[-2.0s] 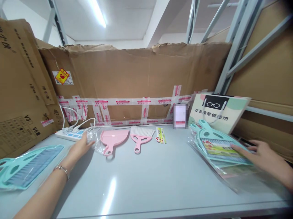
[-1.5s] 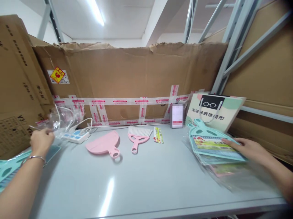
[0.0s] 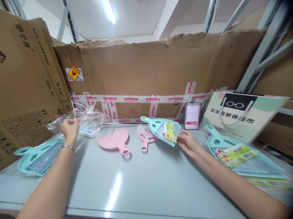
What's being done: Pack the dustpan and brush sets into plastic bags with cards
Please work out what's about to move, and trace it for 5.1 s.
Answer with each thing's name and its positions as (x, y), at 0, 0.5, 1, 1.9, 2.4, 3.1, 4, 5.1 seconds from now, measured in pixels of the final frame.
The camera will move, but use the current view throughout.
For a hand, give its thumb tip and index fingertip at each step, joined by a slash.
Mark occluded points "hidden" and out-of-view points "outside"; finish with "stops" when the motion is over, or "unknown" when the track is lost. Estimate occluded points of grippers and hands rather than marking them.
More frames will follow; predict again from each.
teal dustpan: (164, 130) (151, 136) (152, 133) (113, 136) (121, 135) stops
teal brush with blue bristles: (161, 128) (148, 132) (150, 129) (144, 134) (148, 132) stops
teal dustpan: (236, 156) (236, 156) (236, 156) (236, 156) (208, 150) (164, 142) (174, 124) (117, 117)
teal brush with blue bristles: (231, 152) (231, 152) (231, 152) (231, 152) (201, 146) (160, 139) (171, 122) (155, 117)
yellow-green label card: (169, 132) (161, 140) (171, 137) (173, 142) stops
yellow-green label card: (235, 155) (235, 155) (235, 155) (235, 155) (202, 147) (163, 137) (163, 131) (167, 144)
clear plastic bag: (82, 120) (86, 126) stops
clear plastic bag: (240, 159) (240, 159) (240, 159) (240, 159) (210, 157) (170, 154) (106, 114) (89, 123)
left hand: (82, 116)/(76, 119) (136, 127)/(136, 122) (145, 124)/(141, 117) (124, 150)/(123, 148) (114, 139)/(117, 130) (147, 130)/(146, 135) (98, 117)/(96, 118) (117, 117)/(112, 113)
right hand: (174, 134)/(182, 132) (163, 140)/(167, 136) (162, 130)/(165, 123) (151, 137)/(144, 132) unknown

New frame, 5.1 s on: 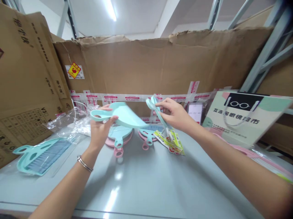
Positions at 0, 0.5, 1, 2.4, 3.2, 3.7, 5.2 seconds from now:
teal dustpan: (124, 116) (121, 132) (117, 130) stops
teal brush with blue bristles: (159, 116) (148, 132) (157, 130) stops
pink dustpan: (250, 155) (250, 155) (238, 159) (154, 128) (160, 131) (155, 141) (139, 139)
pink brush with white bristles: (247, 159) (247, 159) (236, 156) (149, 126) (155, 129) (156, 139) (177, 161)
yellow-green label card: (290, 185) (290, 185) (253, 176) (163, 134) (169, 136) (179, 149) (179, 149)
clear plastic bag: (256, 158) (256, 158) (245, 168) (157, 126) (104, 116) stops
left hand: (119, 116)/(114, 112) (115, 139)/(121, 137) (122, 126)/(126, 124) (134, 121)/(130, 126) (147, 128)/(145, 119) (145, 132)/(143, 124) (130, 120)/(132, 118)
right hand: (155, 115)/(150, 112) (157, 132)/(149, 131) (264, 158)/(273, 164) (163, 129)/(170, 130) (167, 132)/(173, 131) (150, 133)/(152, 131) (173, 152)/(180, 153)

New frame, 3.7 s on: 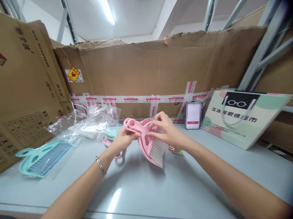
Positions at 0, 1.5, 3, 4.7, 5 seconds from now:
pink dustpan: (147, 141) (134, 139) (140, 149) (137, 131) (137, 130)
pink brush with white bristles: (151, 140) (174, 161) (143, 146) (137, 129) (137, 128)
yellow-green label card: (176, 149) (176, 149) (176, 149) (174, 140) hidden
left hand: (142, 133)/(140, 125) (128, 121)/(130, 119) (142, 132)/(145, 131) (131, 125)/(131, 127) (131, 125)/(130, 127)
right hand: (147, 133)/(149, 132) (171, 152)/(179, 153) (142, 130)/(140, 129) (172, 143)/(176, 136) unknown

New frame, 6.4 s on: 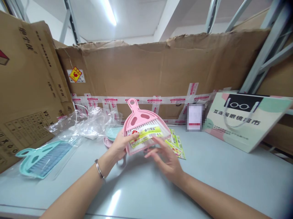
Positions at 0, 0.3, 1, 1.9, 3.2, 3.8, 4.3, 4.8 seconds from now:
pink dustpan: (144, 128) (142, 127) (149, 136) (153, 136) (153, 137) (156, 132) (152, 136) (153, 165)
pink brush with white bristles: (142, 123) (140, 122) (147, 130) (150, 130) (151, 129) (154, 125) (150, 130) (153, 157)
yellow-green label card: (146, 135) (144, 132) (151, 139) (155, 138) (157, 138) (159, 134) (153, 139) (152, 168)
clear plastic bag: (101, 121) (101, 121) (101, 121) (100, 123) (148, 125) (148, 118) (148, 122) (160, 156)
left hand: (140, 134)/(139, 123) (139, 132)/(136, 123) (142, 133)/(142, 134) (115, 129)/(115, 130) (131, 145)/(151, 140) (127, 122)/(130, 126) (146, 141)/(139, 124) (141, 167)/(138, 146)
right hand: (152, 153)/(152, 139) (153, 139)/(154, 140) (153, 140)/(153, 135) (156, 141)/(158, 134) (158, 138)/(160, 131) (161, 137)/(162, 131) (158, 138)/(158, 134) (178, 168)/(167, 155)

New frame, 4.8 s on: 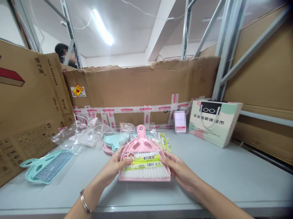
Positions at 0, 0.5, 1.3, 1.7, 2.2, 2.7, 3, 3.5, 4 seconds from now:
pink dustpan: (143, 158) (144, 165) (144, 148) (144, 145) (148, 146) (144, 145) (144, 141) (140, 132) (141, 130)
pink brush with white bristles: (143, 152) (143, 159) (143, 145) (144, 141) (147, 142) (144, 141) (143, 137) (140, 128) (141, 127)
yellow-green label card: (143, 161) (141, 160) (144, 154) (145, 149) (148, 151) (145, 151) (145, 147) (142, 139) (141, 138)
clear plastic bag: (141, 143) (143, 160) (144, 153) (144, 153) (147, 152) (143, 150) (144, 144) (140, 134) (141, 132)
left hand: (134, 159)/(132, 146) (131, 158)/(130, 156) (135, 161)/(133, 164) (129, 164)/(129, 146) (127, 163)/(125, 167) (133, 163)/(134, 148) (133, 156)/(133, 153) (130, 141)/(128, 145) (131, 138)/(126, 138)
right hand: (160, 157)/(154, 151) (162, 177)/(154, 159) (157, 157)/(157, 153) (157, 154)/(159, 150) (160, 156)/(161, 152) (159, 155)/(159, 149) (159, 150)/(157, 147) (154, 138)/(155, 140) unknown

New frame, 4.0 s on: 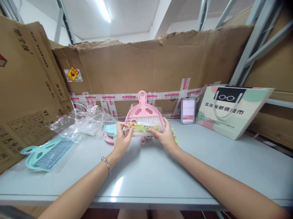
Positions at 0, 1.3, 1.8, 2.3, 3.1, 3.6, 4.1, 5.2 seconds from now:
teal dustpan: (111, 129) (111, 129) (116, 128) (117, 130) (131, 119) (115, 111) (122, 114) (136, 135)
teal brush with blue bristles: (146, 126) (146, 126) (146, 126) (146, 126) (146, 126) (146, 126) (144, 127) (151, 138)
pink dustpan: (144, 119) hidden hidden (219, 144) stops
pink brush with white bristles: (144, 116) hidden hidden (217, 141) stops
yellow-green label card: (144, 128) hidden hidden (222, 152) stops
clear plastic bag: (144, 121) hidden hidden (223, 148) stops
left hand: (133, 128)/(127, 127) (126, 127)/(128, 128) (112, 135)/(120, 131) (109, 130)/(113, 133) (134, 114)/(129, 108) (108, 111)/(105, 111) (114, 113)/(112, 111) (135, 120)/(140, 121)

